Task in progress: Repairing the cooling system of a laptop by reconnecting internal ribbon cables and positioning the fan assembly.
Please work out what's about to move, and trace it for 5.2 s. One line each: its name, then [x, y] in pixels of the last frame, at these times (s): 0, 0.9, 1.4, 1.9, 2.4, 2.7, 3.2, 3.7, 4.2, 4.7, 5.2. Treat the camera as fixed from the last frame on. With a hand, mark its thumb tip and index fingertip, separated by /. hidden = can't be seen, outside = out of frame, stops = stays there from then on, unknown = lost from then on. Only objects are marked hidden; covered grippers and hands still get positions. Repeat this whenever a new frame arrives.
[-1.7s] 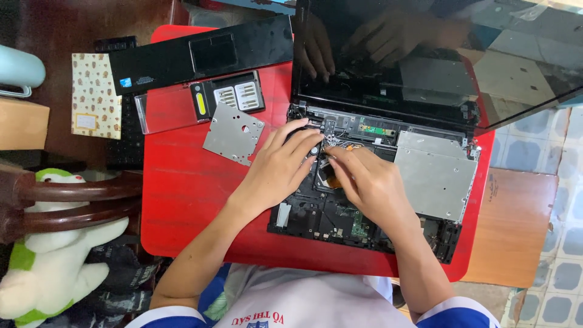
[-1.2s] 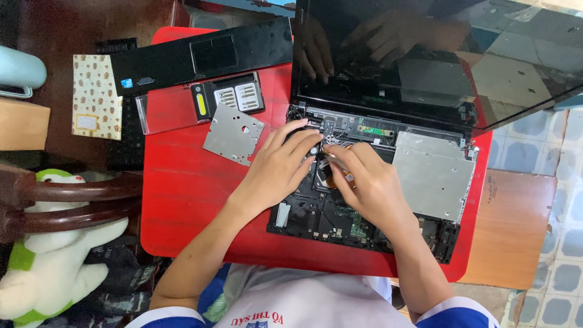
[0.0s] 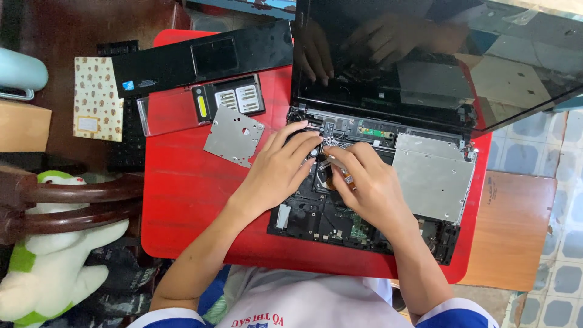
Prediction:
small white-handled screwdriver: [346, 177] [348, 174] [347, 174] [343, 172] [335, 160] [345, 171] [335, 157] [350, 158] [353, 151] stops
right hand: [335, 167]/[325, 152] [335, 161]/[327, 152] [332, 162]/[327, 151] [333, 162]/[327, 150] [333, 163]/[327, 152] [336, 162]/[328, 151] [333, 160]/[330, 153] [338, 154]/[337, 142] [342, 148]/[342, 138] stops

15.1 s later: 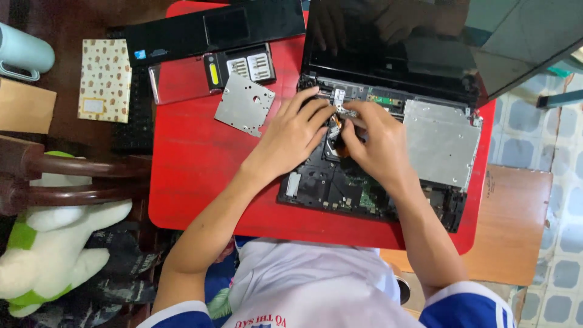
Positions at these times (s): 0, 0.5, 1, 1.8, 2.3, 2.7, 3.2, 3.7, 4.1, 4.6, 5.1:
small white-handled screwdriver: [350, 113] [359, 108] [363, 106] [352, 113] [353, 114] [353, 118] [348, 117] hidden hidden hidden hidden
left hand: [328, 128]/[333, 110] [333, 123]/[340, 108] [334, 119]/[348, 113] [332, 120]/[344, 116] [330, 116]/[341, 113] [327, 112]/[338, 111] [324, 110]/[336, 109] [332, 113]/[344, 109] [332, 110]/[342, 104] [334, 111]/[344, 102] [345, 108]/[350, 97]
right hand: [347, 121]/[342, 107] [360, 117]/[356, 103] [361, 110]/[356, 100] [351, 117]/[346, 108] [350, 118]/[347, 109] [350, 120]/[345, 110] [349, 121]/[344, 111] [355, 119]/[347, 110] [357, 116]/[352, 108] [367, 115]/[360, 106] [379, 106]/[385, 107]

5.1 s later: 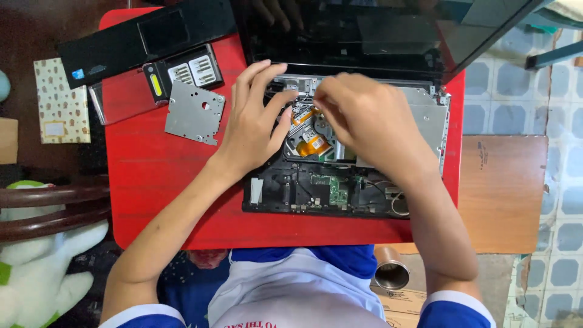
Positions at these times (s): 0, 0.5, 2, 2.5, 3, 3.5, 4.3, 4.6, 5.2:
left hand: [289, 106]/[292, 94] [279, 112]/[286, 101] [294, 125]/[293, 104] [298, 132]/[298, 116] [300, 136]/[301, 116] [301, 135]/[299, 117] [298, 134]/[300, 116] [300, 133]/[300, 117] [297, 129]/[298, 118]
right hand: [319, 100]/[326, 101] [310, 103]/[303, 98] [318, 97]/[311, 94] [313, 102]/[307, 98] [317, 99]/[309, 97] [315, 103]/[307, 102] [310, 101]/[302, 100] [314, 102]/[300, 94] [314, 105]/[301, 99]

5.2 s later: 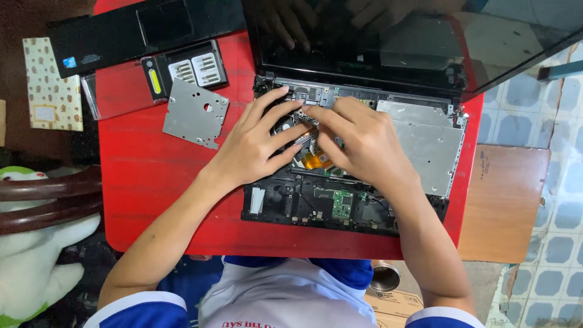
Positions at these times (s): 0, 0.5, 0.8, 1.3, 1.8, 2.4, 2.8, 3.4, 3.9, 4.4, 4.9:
left hand: [303, 143]/[304, 131] [300, 140]/[306, 128] [300, 138]/[306, 128] [299, 139]/[305, 130] [299, 138]/[306, 129] [305, 153]/[314, 143] [306, 153]/[314, 136] [304, 151]/[312, 133] [305, 152]/[310, 135] [305, 153]/[312, 133] [304, 152]/[314, 133]
right hand: [324, 122]/[310, 114] [326, 116]/[314, 113] [325, 119]/[313, 117] [324, 121]/[315, 120] [327, 117]/[313, 115] [322, 116]/[313, 109] [313, 120]/[304, 101] [314, 120]/[301, 103] [322, 120]/[310, 108] [330, 116]/[317, 105] [369, 165]/[384, 166]

